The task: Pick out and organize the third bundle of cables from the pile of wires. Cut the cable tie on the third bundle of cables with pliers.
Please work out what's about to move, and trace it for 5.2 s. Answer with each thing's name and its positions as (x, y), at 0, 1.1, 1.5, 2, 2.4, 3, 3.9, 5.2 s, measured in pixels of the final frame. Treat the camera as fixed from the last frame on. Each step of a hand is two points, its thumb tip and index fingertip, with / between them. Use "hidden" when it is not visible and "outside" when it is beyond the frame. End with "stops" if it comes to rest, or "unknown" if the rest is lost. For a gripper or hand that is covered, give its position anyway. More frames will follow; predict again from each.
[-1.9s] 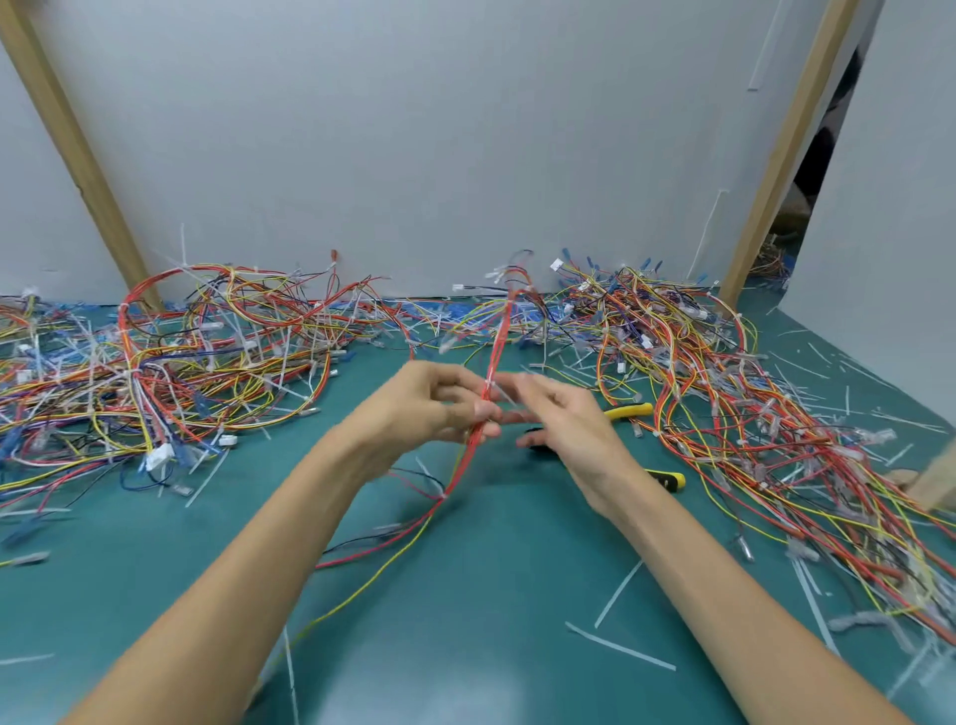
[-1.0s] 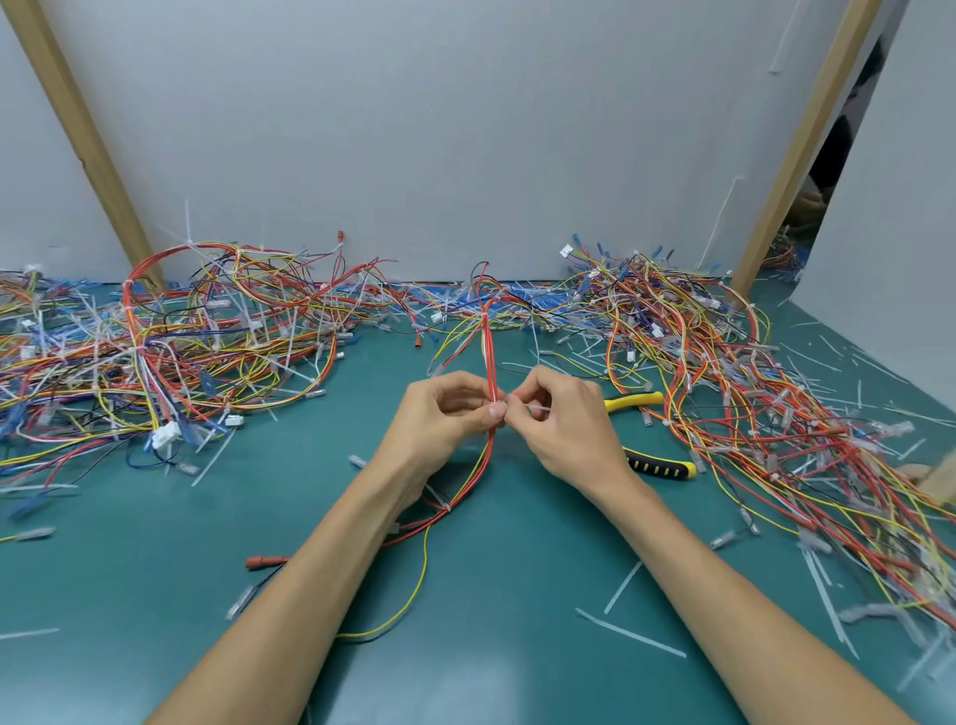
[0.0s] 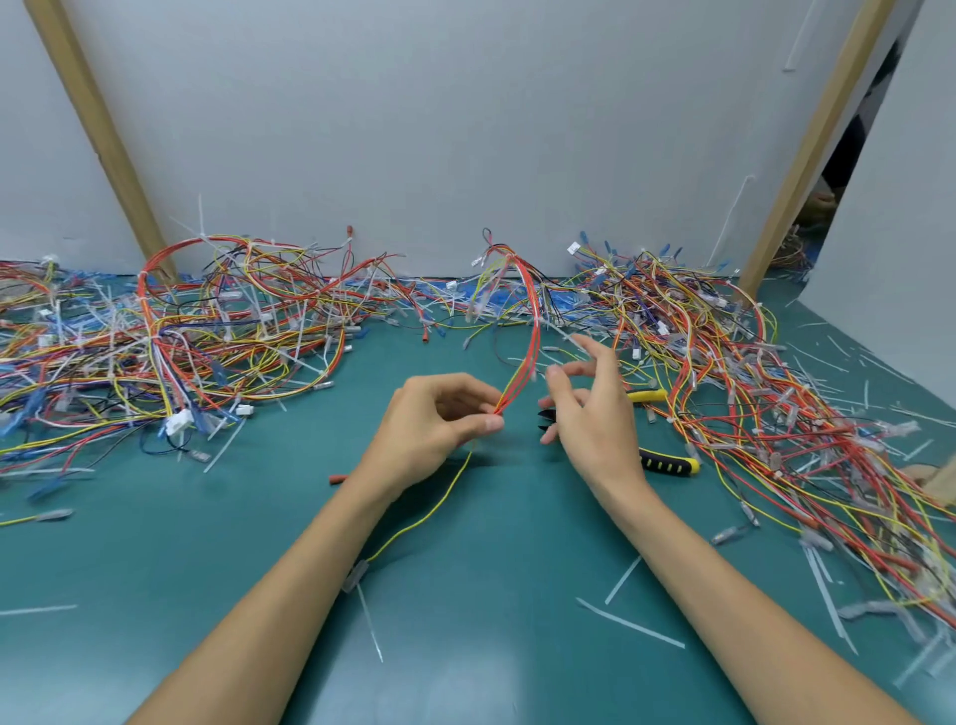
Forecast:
red and yellow cable bundle: (529, 366) (520, 363) (512, 360) (480, 363) (442, 369) (481, 442) (485, 310) (449, 393)
yellow-handled cutting pliers: (639, 429) (639, 429) (639, 429) (639, 429) (639, 429) (610, 412) (605, 408) (606, 387)
left hand: (501, 427)/(501, 408) (477, 383)/(480, 399) (462, 399)/(461, 411) (432, 389)/(432, 409) (369, 379)/(370, 382) (486, 313)/(500, 292) (489, 293)/(502, 294) (471, 385)/(472, 363)
right hand: (553, 367)/(572, 335) (499, 405)/(493, 406) (476, 404)/(471, 426) (457, 451)/(445, 423) (498, 418)/(481, 421) (579, 392)/(583, 405) (577, 397)/(584, 410) (596, 376)/(608, 407)

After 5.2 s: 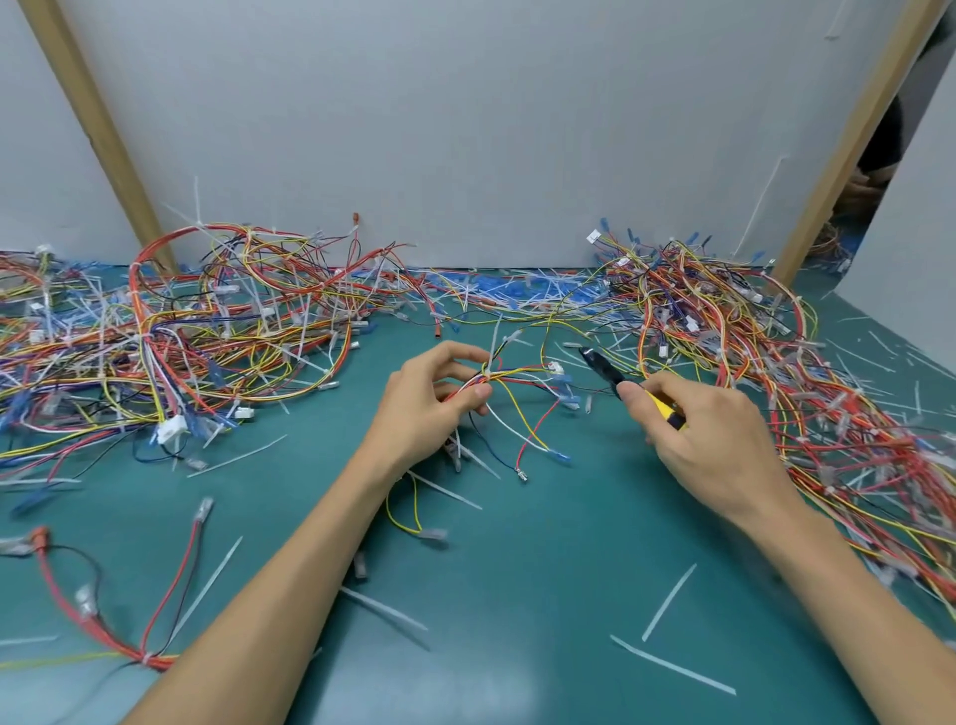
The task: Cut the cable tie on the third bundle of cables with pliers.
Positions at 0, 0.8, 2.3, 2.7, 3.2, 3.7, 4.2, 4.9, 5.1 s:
red and yellow cable bundle: (463, 396) (526, 420) (452, 355) (457, 381) (461, 400) (449, 400) (454, 398) (421, 391) (403, 392)
yellow-handled cutting pliers: (645, 398) (615, 388) (638, 397) (635, 397) (700, 380) (671, 390) (589, 393) (669, 368) (677, 369)
left hand: (487, 388)/(488, 364) (561, 417)/(555, 403) (228, 372)/(231, 304) (562, 412)/(568, 402) (522, 397)/(528, 401) (477, 369)/(480, 375) (489, 368)/(492, 375) (527, 409)/(515, 404) (512, 399)/(495, 399)
right hand: (628, 382)/(638, 414) (561, 413)/(580, 413) (571, 402)/(596, 407) (575, 419)/(591, 410) (658, 402)/(649, 384) (621, 418)/(637, 402) (535, 427)/(567, 414) (640, 407)/(644, 397) (667, 393)/(685, 385)

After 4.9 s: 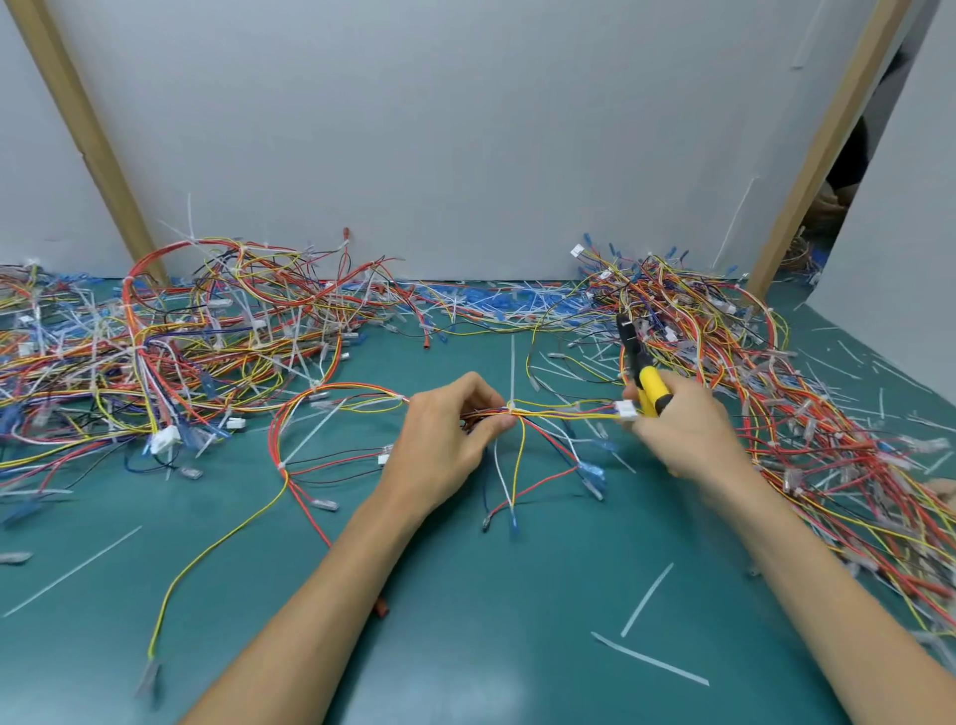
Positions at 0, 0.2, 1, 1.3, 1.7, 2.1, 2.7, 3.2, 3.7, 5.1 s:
red and yellow cable bundle: (411, 401) (393, 401) (400, 393) (398, 393) (397, 398) (400, 399) (416, 406) (418, 402) (463, 398) (452, 423)
yellow-handled cutting pliers: (647, 377) (654, 377) (566, 430) (565, 425) (561, 434) (564, 436) (577, 414) (625, 394) (639, 390) (599, 411)
left hand: (513, 416)/(501, 412) (498, 407)/(482, 407) (501, 414)/(483, 418) (500, 414)/(481, 418) (500, 422)/(483, 422) (505, 425)/(488, 426) (524, 423)/(510, 413) (492, 380)/(513, 355) (447, 389)/(466, 354) (470, 403)/(453, 439)
right hand: (621, 414)/(624, 404) (645, 400)/(661, 393) (566, 442)/(579, 418) (547, 434)/(573, 418) (560, 441)/(588, 445) (561, 443)/(586, 453) (541, 426)/(578, 427) (575, 401)/(607, 414) (589, 393)/(616, 412) (563, 425)/(603, 426)

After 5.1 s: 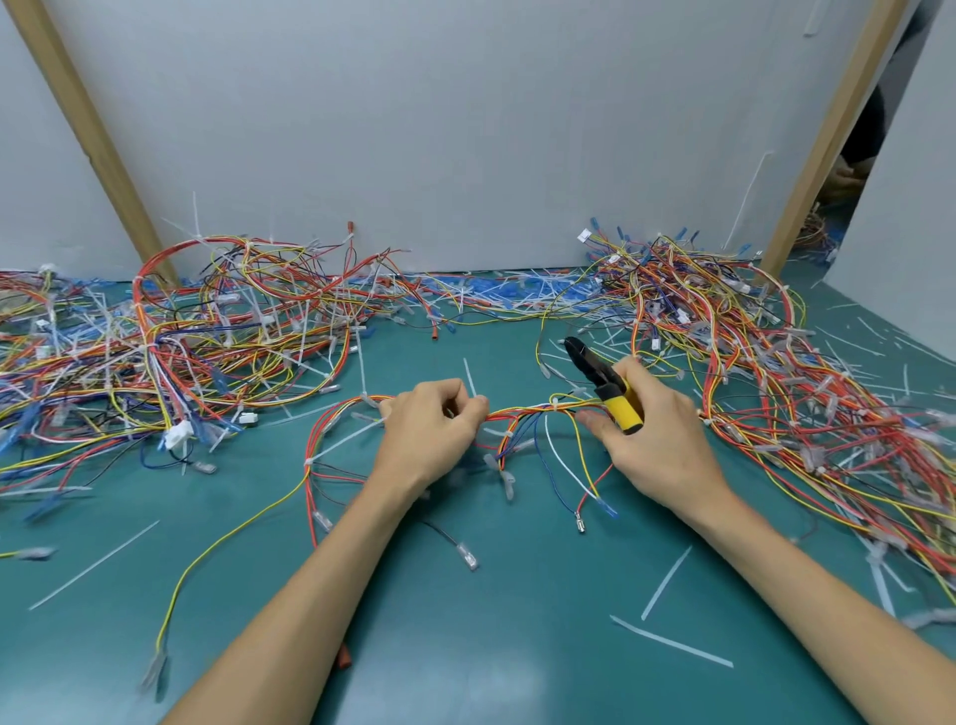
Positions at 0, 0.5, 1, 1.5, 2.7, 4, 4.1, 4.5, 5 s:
red and yellow cable bundle: (463, 411) (465, 400) (458, 374) (438, 360) (414, 370) (411, 390) (409, 389) (419, 403) (479, 403)
yellow-handled cutting pliers: (612, 395) (631, 385) (616, 394) (577, 433) (570, 402) (563, 421) (562, 422) (586, 402) (606, 391)
left hand: (480, 391)/(465, 428) (500, 397)/(486, 407) (501, 367)/(485, 386) (512, 368)/(452, 367) (512, 388)/(487, 373) (515, 403)/(494, 388) (516, 402)/(494, 389) (518, 378)/(501, 382) (514, 386)/(525, 398)
right hand: (575, 410)/(616, 409) (595, 396)/(628, 396) (584, 400)/(615, 406) (554, 449)/(568, 443) (559, 420)/(573, 399) (559, 432)/(591, 446) (560, 433)/(590, 445) (565, 406)/(598, 430) (567, 400)/(587, 402)

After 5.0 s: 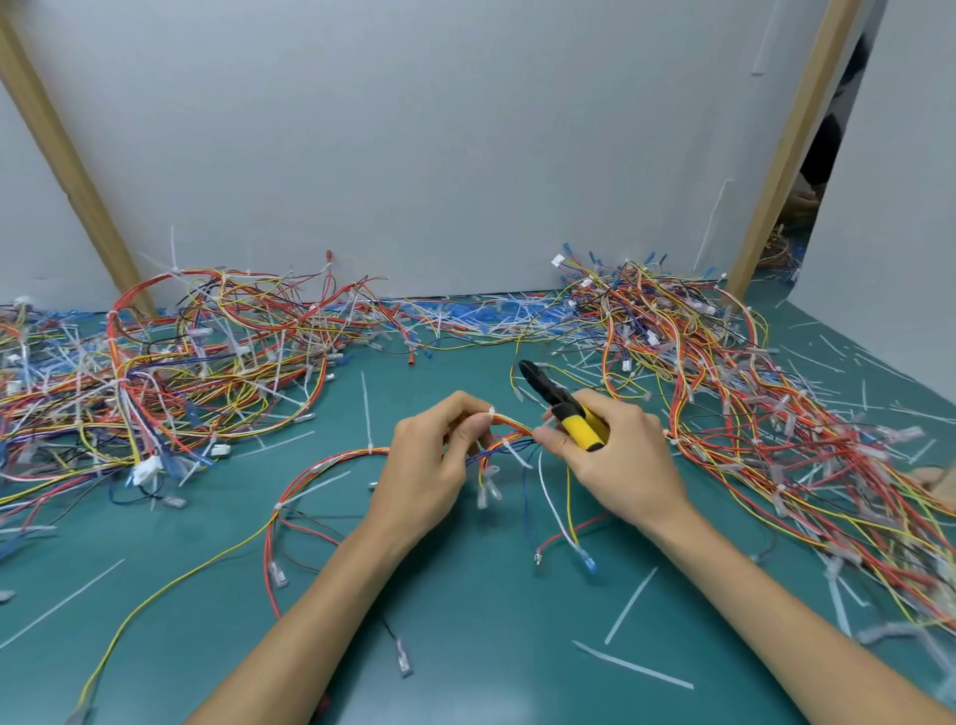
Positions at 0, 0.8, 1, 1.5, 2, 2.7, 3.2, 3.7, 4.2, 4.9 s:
red and yellow cable bundle: (448, 431) (471, 406) (464, 405) (466, 403) (462, 418) (465, 434) (478, 443) (457, 452) (449, 456) (449, 457)
yellow-handled cutting pliers: (572, 416) (608, 396) (598, 395) (586, 404) (572, 412) (596, 407) (589, 405) (570, 422) (566, 444) (560, 453)
left hand: (482, 413)/(494, 424) (520, 440)/(528, 416) (512, 443)/(526, 430) (524, 430)/(511, 419) (519, 421)/(509, 439) (518, 448)/(510, 441) (524, 431)/(512, 411) (495, 426)/(483, 440) stops
right hand: (534, 425)/(555, 426) (565, 403)/(575, 413) (560, 405)/(570, 418) (552, 409)/(559, 426) (544, 419)/(559, 435) (554, 413)/(561, 427) (557, 407)/(562, 428) (551, 428)/(575, 437) (568, 455)/(568, 428) (555, 459)/(569, 455)

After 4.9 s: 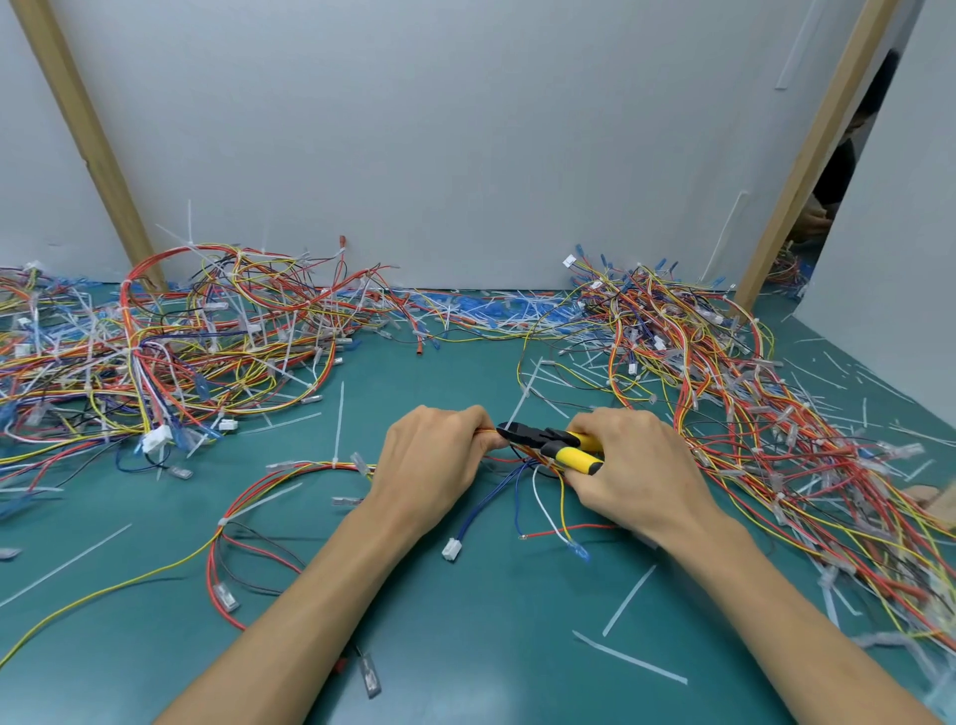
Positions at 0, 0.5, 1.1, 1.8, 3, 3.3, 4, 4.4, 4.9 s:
red and yellow cable bundle: (456, 445) (459, 448) (451, 444) (450, 443) (497, 406) (493, 405) (477, 391) (451, 384) (451, 379)
yellow-handled cutting pliers: (565, 448) (559, 451) (547, 435) (548, 438) (632, 392) (630, 391) (608, 398) (576, 422) (553, 438)
left hand: (504, 422)/(490, 428) (498, 433)/(489, 447) (489, 426)/(481, 451) (492, 427)/(482, 442) (486, 413)/(498, 393) (486, 399)/(495, 411) (473, 374)/(483, 394) (474, 388)/(466, 388) (481, 367)/(477, 385)
right hand: (560, 454)/(574, 451) (571, 468)/(591, 465) (578, 457)/(566, 462) (576, 462)/(571, 456) (583, 393)/(590, 385) (582, 393)/(588, 385) (565, 410)/(572, 401) (539, 433)/(555, 429) (525, 447)/(540, 441)

